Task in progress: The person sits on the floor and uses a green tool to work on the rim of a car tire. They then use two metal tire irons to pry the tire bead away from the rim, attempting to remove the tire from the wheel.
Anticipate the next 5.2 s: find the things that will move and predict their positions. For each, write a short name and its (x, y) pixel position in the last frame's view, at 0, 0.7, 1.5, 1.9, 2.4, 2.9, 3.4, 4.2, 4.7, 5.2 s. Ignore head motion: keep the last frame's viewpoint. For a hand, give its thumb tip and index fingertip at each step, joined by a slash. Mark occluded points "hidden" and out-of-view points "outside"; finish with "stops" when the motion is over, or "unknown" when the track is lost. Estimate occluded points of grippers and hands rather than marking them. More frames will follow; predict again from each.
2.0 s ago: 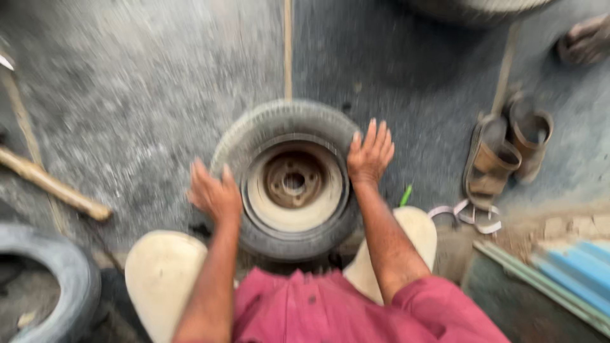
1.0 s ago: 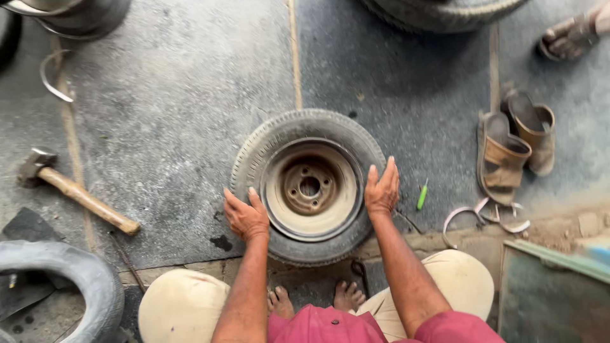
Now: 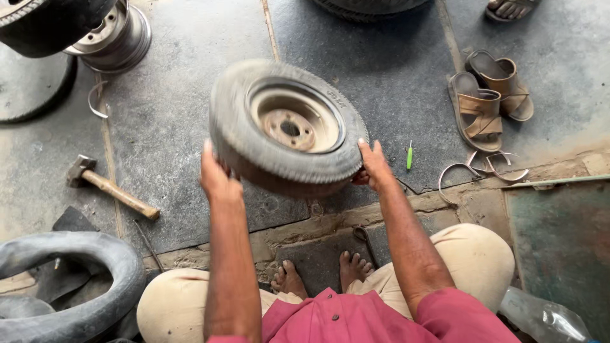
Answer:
small tire on a steel rim: (289, 129) (284, 151) (279, 174) (280, 181) (278, 179) (295, 179) (266, 177) (283, 171) stops
right hand: (362, 141)/(373, 146) (462, 76)/(486, 60) (401, 119)/(395, 120) (313, 173)/(310, 169) (265, 200)/(285, 195) (279, 167)/(282, 177) (246, 172)/(250, 173) outside (425, 319)/(436, 304) (375, 291)/(380, 275)

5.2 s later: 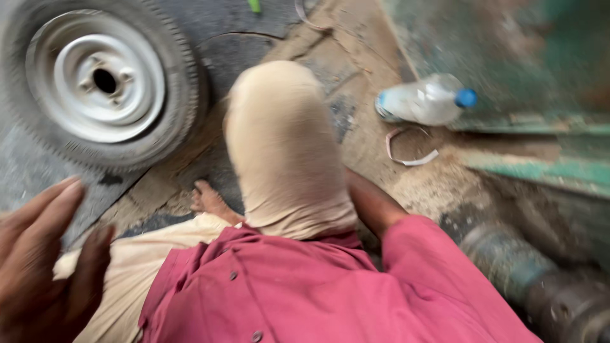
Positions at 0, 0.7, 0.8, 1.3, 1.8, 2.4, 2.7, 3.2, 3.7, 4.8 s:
dark smooth tire iron with loop end: hidden hidden outside outside (133, 68) (69, 70) (144, 87) (172, 100) outside outside
ribbed steel tire iron: (9, 234) (9, 234) (9, 234) (9, 234) (9, 234) (9, 234) (51, 240) (74, 249) outside outside
left hand: (107, 227)/(76, 194) (164, 150)/(148, 140) (203, 130)/(196, 135) (297, 146)/(294, 154) (280, 139)/(283, 147) (114, 227)/(109, 237) (127, 241)/(115, 250) (144, 237)/(148, 238) (24, 207)/(36, 213) outside
right hand: (295, 156)/(295, 140) outside outside (146, 32)/(124, 22) (87, 101)/(78, 104) outside (119, 105)/(114, 87) (170, 109)/(170, 99) outside outside

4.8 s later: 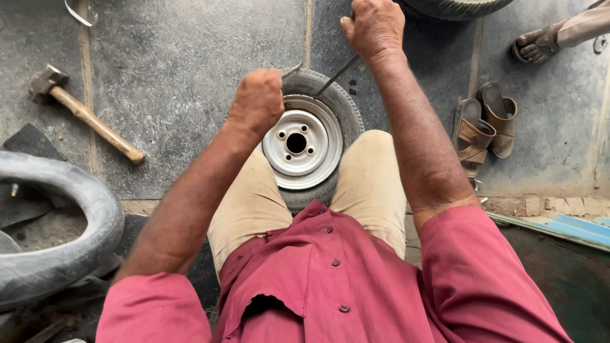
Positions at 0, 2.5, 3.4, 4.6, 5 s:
dark smooth tire iron with loop end: (343, 71) (333, 85) (348, 88) hidden hidden
left hand: (275, 85)/(275, 86) (311, 39)/(308, 50) (338, 22)/(331, 27) unknown
right hand: (341, 19)/(357, 19) (366, 38)/(358, 55) (380, 40)/(375, 51) unknown

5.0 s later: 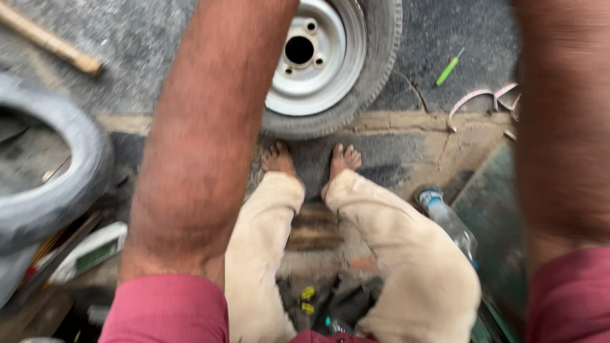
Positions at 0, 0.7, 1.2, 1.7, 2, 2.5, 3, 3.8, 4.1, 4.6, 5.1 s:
dark smooth tire iron with loop end: hidden hidden hidden (354, 51) (373, 47) (329, 21) (313, 47) (318, 35) (304, 48) (312, 45) (325, 34)
ribbed steel tire iron: hidden hidden hidden hidden (294, 20) (288, 12) (283, 23) (289, 3) (272, 22) (280, 12) (291, 4)

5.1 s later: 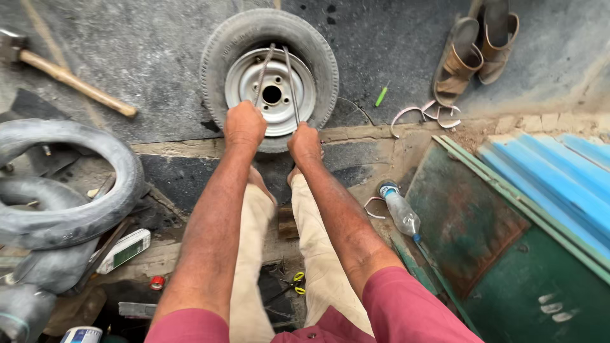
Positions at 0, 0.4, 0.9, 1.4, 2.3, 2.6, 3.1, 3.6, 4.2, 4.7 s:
dark smooth tire iron with loop end: (293, 89) (290, 82) (286, 77) (284, 79) (292, 100) (295, 100) (297, 85) (297, 63) (296, 71) (294, 76)
ribbed steel tire iron: (262, 78) (260, 75) (256, 71) (250, 72) (266, 82) (262, 84) (270, 80) (275, 87) (268, 81) (263, 74)
left hand: (258, 108)/(253, 112) (261, 108)/(259, 111) (264, 113)/(259, 114) (244, 107)/(236, 113) (250, 89)/(242, 87) (245, 104)/(237, 100) (263, 108)/(259, 110) (279, 127)/(273, 127) (271, 125)/(265, 128) (271, 122)/(252, 114)
right hand: (297, 133)/(299, 130) (298, 126)/(301, 126) (294, 121)/(299, 122) (289, 120)/(293, 118) (294, 133)/(292, 115) (298, 138)/(297, 118) (298, 131)/(302, 107) (307, 120)/(311, 95) (313, 117)/(312, 94) (313, 117)/(310, 97)

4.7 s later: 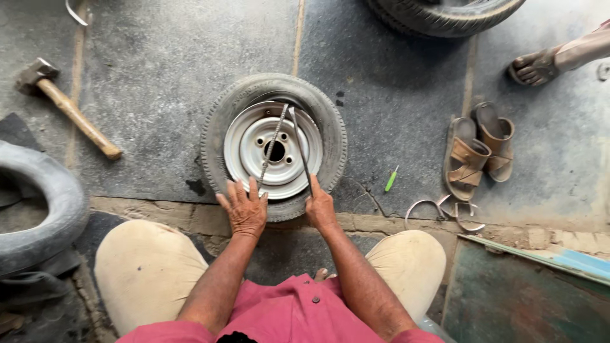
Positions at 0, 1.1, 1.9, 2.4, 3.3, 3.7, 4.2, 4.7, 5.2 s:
small tire on a steel rim: (274, 149) (271, 134) (260, 109) (255, 116) (255, 116) (273, 120) (278, 142) (281, 152) (281, 152)
dark smooth tire iron with loop end: (301, 150) (322, 94) (295, 54) (212, 58) (304, 142) (326, 42) (340, 87) (359, 136) (355, 220)
ribbed steel tire iron: (273, 146) (276, 134) (267, 110) (262, 117) (268, 116) (273, 120) (272, 139) (278, 151) (282, 147)
left hand: (267, 195)/(251, 183) (259, 174)/(234, 158) (234, 131)/(210, 104) (233, 136)/(209, 109) (236, 139)/(208, 114) (241, 140)/(214, 114) (233, 142)/(215, 107) (239, 141)/(225, 104) (242, 138)/(229, 104)
right hand: (312, 195)/(312, 171) (339, 105)/(346, 101) (334, 91)/(328, 74) (234, 31)/(245, 53) (337, 138)/(332, 137) (330, 64)/(332, 63) (341, 130)/(346, 128) (359, 187)/(357, 184) (382, 252)/(385, 252)

